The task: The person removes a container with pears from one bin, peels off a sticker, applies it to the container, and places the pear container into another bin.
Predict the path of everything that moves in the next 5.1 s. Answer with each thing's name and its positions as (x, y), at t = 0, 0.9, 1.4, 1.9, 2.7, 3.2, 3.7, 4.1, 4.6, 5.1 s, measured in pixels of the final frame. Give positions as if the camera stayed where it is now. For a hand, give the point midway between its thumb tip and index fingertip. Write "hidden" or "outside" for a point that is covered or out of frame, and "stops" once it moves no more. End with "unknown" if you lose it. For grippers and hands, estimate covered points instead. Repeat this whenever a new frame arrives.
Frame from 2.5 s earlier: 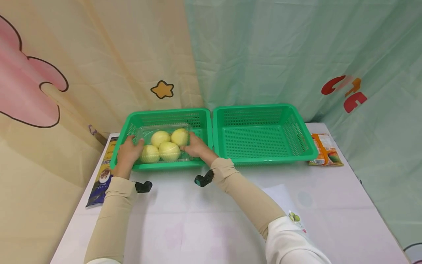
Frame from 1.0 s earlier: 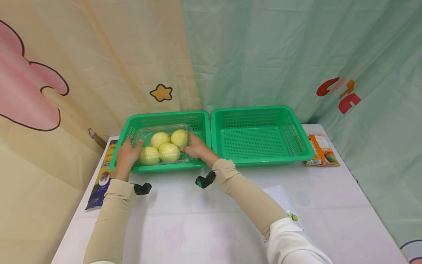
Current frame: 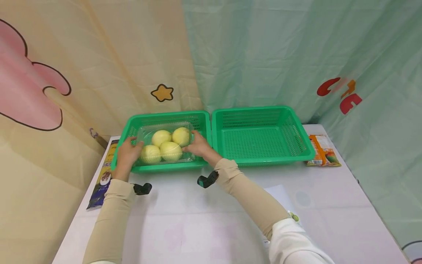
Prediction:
left hand: (134, 139) (132, 136) (133, 134) (130, 134) (126, 133) (126, 138) (127, 137) (127, 136) stops
right hand: (184, 140) (183, 136) (184, 136) (187, 134) (193, 131) (194, 128) (195, 131) stops

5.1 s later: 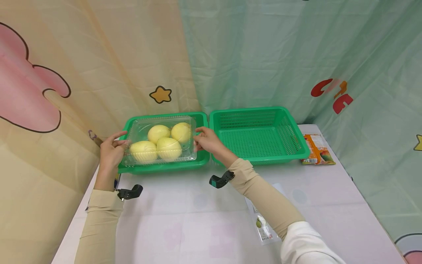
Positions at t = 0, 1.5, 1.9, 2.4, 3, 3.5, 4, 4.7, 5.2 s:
clear plastic container of pears: (161, 140) (166, 142) (169, 145) (176, 152) (185, 170) (195, 186) (202, 197) (204, 201) (205, 205)
left hand: (123, 136) (126, 138) (129, 141) (134, 145) (142, 158) (151, 173) (160, 184) (163, 190) (166, 193)
right hand: (192, 133) (197, 133) (201, 134) (210, 141) (223, 159) (232, 172) (239, 184) (239, 188) (238, 194)

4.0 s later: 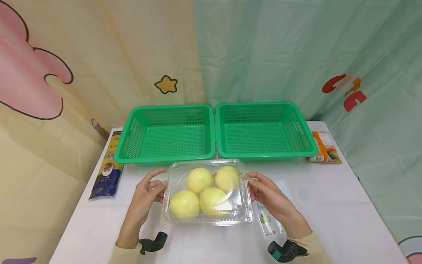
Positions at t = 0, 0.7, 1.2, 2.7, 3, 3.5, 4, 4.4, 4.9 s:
left hand: (164, 178) (167, 183) (170, 187) (175, 181) stops
right hand: (245, 181) (245, 185) (244, 190) (245, 183) (245, 180) (245, 178) stops

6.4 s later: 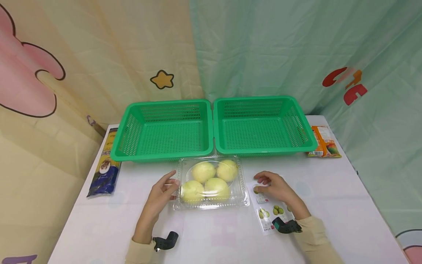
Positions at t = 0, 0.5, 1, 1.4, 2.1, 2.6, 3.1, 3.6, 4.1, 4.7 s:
pear label sticker: (260, 195) (260, 195) (260, 194) (260, 194) (260, 194) (262, 193) (261, 189) (247, 188) (226, 184) (214, 179)
left hand: (175, 177) (175, 177) (175, 177) (175, 177) (175, 177) (175, 177) (174, 177) (172, 176) (181, 178) (203, 191)
right hand: (253, 185) (254, 187) (256, 188) (255, 189) (254, 187) (255, 185) (254, 181) (240, 178) (223, 174) (211, 170)

